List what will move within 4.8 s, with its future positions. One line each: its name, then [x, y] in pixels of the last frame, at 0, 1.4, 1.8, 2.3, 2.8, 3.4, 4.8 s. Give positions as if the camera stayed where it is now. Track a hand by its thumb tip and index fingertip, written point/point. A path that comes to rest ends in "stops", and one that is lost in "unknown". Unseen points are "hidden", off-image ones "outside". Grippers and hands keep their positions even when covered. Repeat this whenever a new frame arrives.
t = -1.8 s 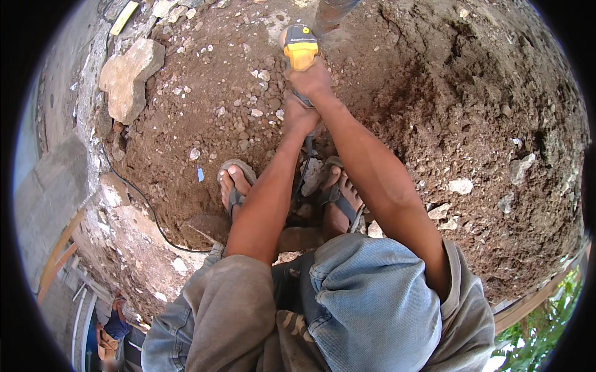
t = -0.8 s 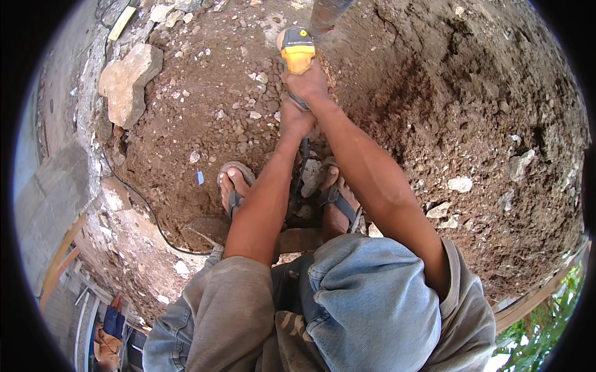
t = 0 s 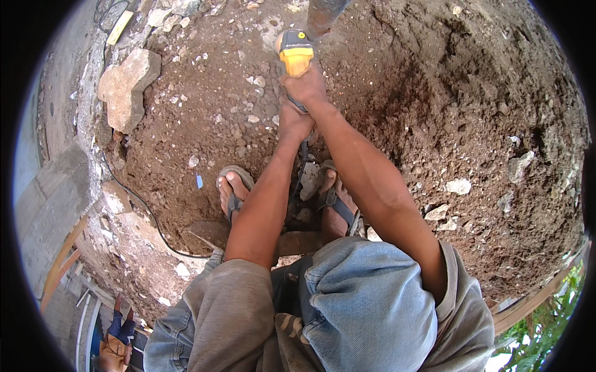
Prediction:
black power cord: [161, 235] [161, 235] [161, 235] [161, 235] [161, 235] [161, 235] outside
left hand: [322, 107]/[299, 96] [325, 111]/[306, 101] [326, 111]/[303, 101] [325, 111]/[305, 103] [320, 111]/[310, 106] [321, 113]/[306, 102] outside/[123, 365]

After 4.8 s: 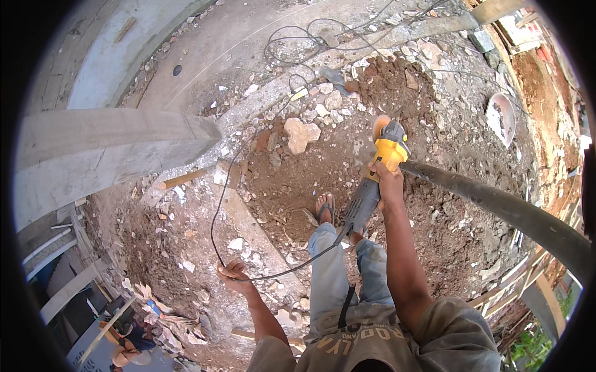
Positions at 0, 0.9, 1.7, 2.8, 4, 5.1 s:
yellow and grey angle grinder: [386, 162] [463, 105] [471, 133] [450, 142] [383, 148] [384, 149]
black power cord: [228, 274] outside [519, 15] [414, 108] stops
left hand: [219, 268]/[219, 261] outside unknown
right hand: [373, 163]/[376, 158] [458, 95]/[454, 98] [475, 122]/[470, 127] [459, 144]/[448, 147] [390, 146]/[380, 146] [391, 147]/[380, 145]

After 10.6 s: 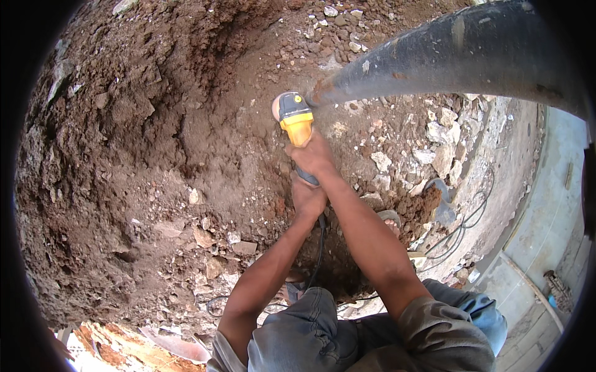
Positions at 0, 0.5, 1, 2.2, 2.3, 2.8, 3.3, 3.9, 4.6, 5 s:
left hand: [333, 177]/[307, 170] [332, 177]/[308, 171] [332, 175]/[308, 168] [331, 173]/[309, 166] [331, 173]/[308, 165] [332, 174]/[312, 166] [328, 174]/[320, 167] [328, 174]/[320, 171] stops

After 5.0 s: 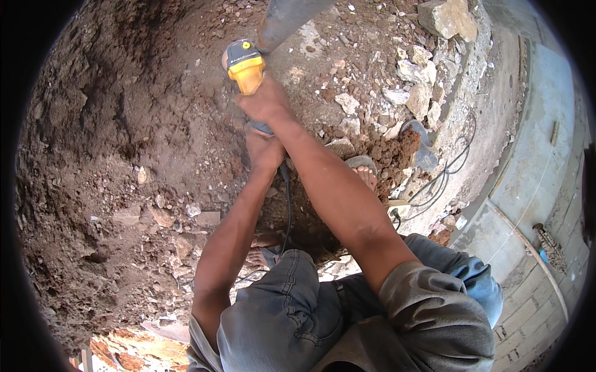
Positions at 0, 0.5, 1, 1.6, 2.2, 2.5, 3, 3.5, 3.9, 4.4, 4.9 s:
yellow and grey angle grinder: [249, 80] [250, 80] [249, 81] [265, 129] [300, 153] [302, 155] [338, 146] [421, 161] [475, 176] [477, 176] [470, 168]
left hand: [291, 123]/[283, 122] [292, 125]/[279, 121] [291, 126]/[283, 125] [316, 177]/[280, 160] [338, 225]/[304, 186] [331, 237]/[300, 198] [314, 236]/[312, 199] unknown
right hand: [239, 98]/[257, 85] [240, 99]/[259, 84] [240, 100]/[260, 84] [251, 147]/[267, 113] [280, 170]/[290, 139] [284, 177]/[291, 143] [316, 155]/[325, 138] [404, 162]/[408, 149] [468, 184]/[463, 172] [471, 185]/[464, 178] [462, 175]/[455, 167]

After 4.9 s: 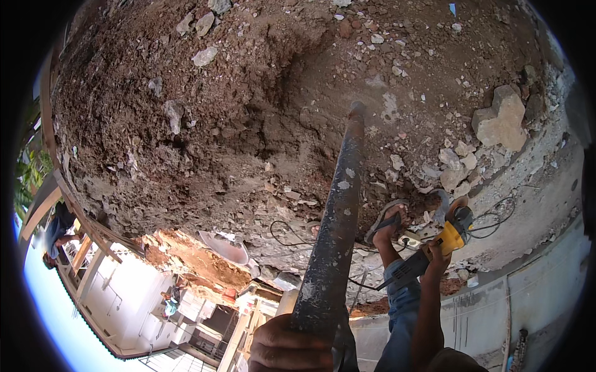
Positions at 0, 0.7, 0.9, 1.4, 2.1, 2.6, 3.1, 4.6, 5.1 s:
yellow and grey angle grinder: [445, 242] [429, 249] [423, 251] [371, 272] [322, 264] [319, 257] [318, 258] [285, 325] [375, 368]
left hand: outside outside/[216, 367] outside/[259, 345] [353, 320]/[343, 302] [314, 307]/[322, 283] [305, 297]/[309, 275] [300, 297]/[306, 277] [292, 344]/[285, 329] outside/[356, 371]
right hand: [432, 242]/[440, 235] [415, 250]/[425, 242] [410, 253]/[418, 244] [374, 261]/[377, 252] [378, 353]/[434, 330] unknown

